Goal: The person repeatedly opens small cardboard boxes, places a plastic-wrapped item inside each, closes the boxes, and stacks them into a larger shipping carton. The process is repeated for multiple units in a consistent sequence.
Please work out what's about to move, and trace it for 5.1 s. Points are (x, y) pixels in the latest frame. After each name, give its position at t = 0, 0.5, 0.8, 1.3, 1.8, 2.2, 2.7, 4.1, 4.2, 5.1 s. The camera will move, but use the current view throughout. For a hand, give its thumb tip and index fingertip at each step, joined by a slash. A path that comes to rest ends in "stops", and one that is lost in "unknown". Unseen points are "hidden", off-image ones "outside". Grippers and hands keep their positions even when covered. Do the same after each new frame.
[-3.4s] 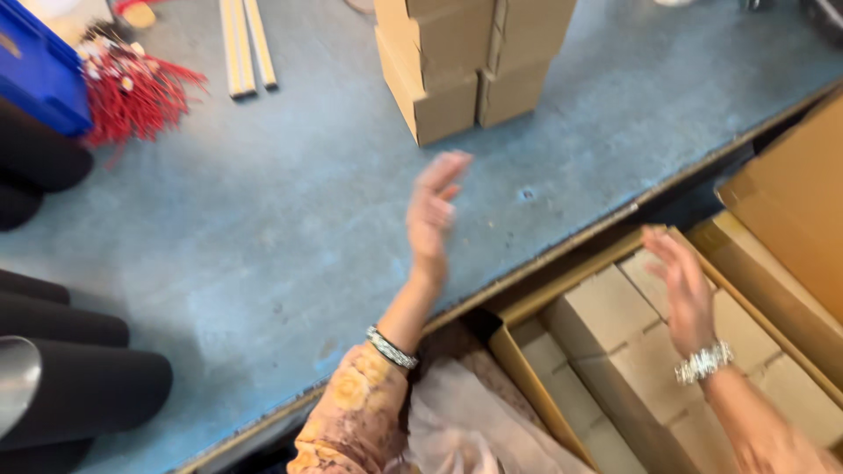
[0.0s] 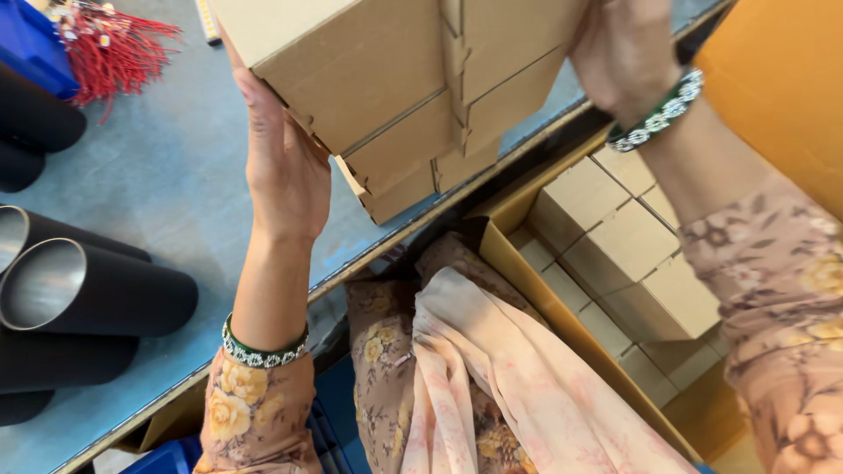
pair of small cardboard boxes: (415, 46) (378, 29) (398, 39) (704, 119) (639, 248) (605, 241) (568, 238) stops
pair of small cardboard boxes: (454, 129) (410, 134) (425, 136) (397, 97) (397, 97) (397, 97) (397, 97) (781, 336) (780, 339) (788, 367)
small cardboard box: (393, 191) (394, 194) (404, 195) (398, 165) (392, 136) stops
small cardboard box: (468, 163) (469, 159) (481, 164) (470, 135) (460, 107) stops
left hand: (240, 92)/(239, 33) (237, 83)/(226, 34) (256, 81)/(239, 28) (559, 137)/(516, 59) (605, 165)/(566, 198) (568, 171)/(540, 191) (519, 233)/(505, 188) (710, 261)/(666, 247) (712, 266)/(669, 251) (695, 279)/(668, 266)

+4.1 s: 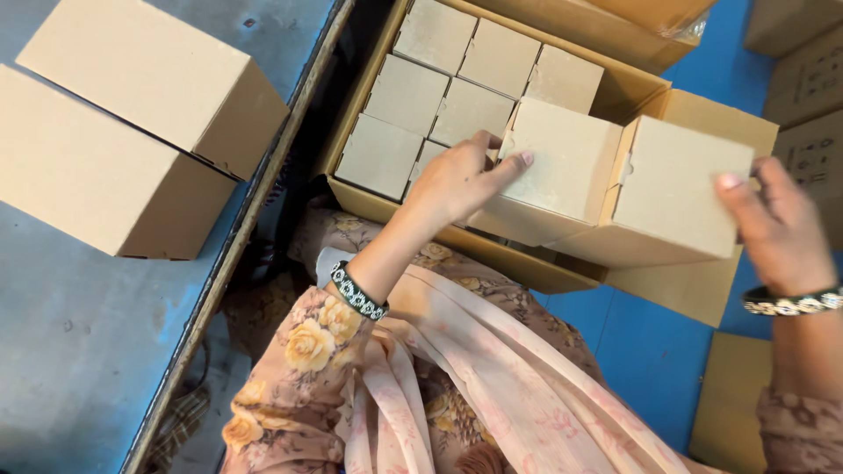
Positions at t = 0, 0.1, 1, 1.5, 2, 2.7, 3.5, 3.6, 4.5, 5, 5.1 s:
pair of small cardboard boxes: (613, 191) (613, 192) (624, 211) (558, 226) (540, 217) stops
small cardboard box: (105, 171) (105, 171) (105, 171) (105, 171) (105, 171) (189, 108) (698, 134) (695, 134) (619, 103) (614, 98) (624, 102)
small cardboard box: (165, 79) (165, 79) (165, 79) (165, 79) (165, 79) outside (723, 22) (718, 36) (666, 17) (641, 18) (643, 22)
left hand: (530, 157)/(492, 147) (535, 159)/(497, 148) (526, 179)/(502, 165) (494, 209)/(474, 175) (471, 240)/(455, 202) (264, 227)/(224, 201) (667, 214)/(616, 184) (674, 214)/(621, 182) (631, 177)/(545, 111) (643, 161)/(572, 106) (637, 178)/(578, 113)
right hand: (734, 183)/(732, 182) (722, 193)/(721, 178) (722, 200)/(712, 196) (623, 234)/(637, 212) (507, 235)/(528, 159) (378, 49)/(390, 8) outside outside outside (699, 19)/(680, 16) (713, 16)/(683, 16)

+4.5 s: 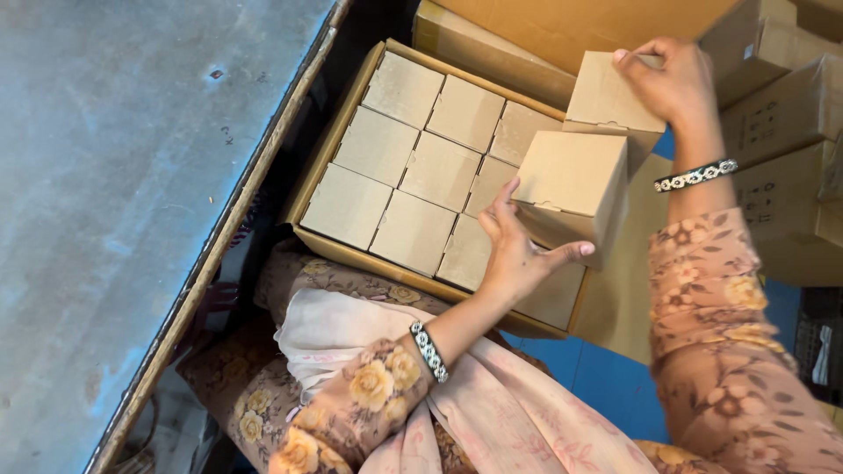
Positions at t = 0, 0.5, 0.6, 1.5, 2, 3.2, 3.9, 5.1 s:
small cardboard box: (574, 188) (571, 182) (580, 189) (384, 247) (353, 298) (372, 305) (615, 204) (613, 224)
small cardboard box: (616, 103) (594, 106) (595, 111) (577, 152) (565, 189) (536, 205) stops
left hand: (589, 253)/(508, 184) (600, 237)/(533, 181) (595, 255)/(537, 193) (423, 302)/(338, 277) (399, 343)/(312, 334) (426, 357)/(341, 322) (266, 310)/(241, 288) (268, 346)/(258, 336)
right hand: (625, 57)/(640, 53) (647, 104)/(631, 97) (659, 103)/(633, 98) (545, 186)/(528, 102) (533, 179)/(535, 148) (547, 222)/(562, 128) (653, 224)/(632, 119) (684, 234)/(622, 205)

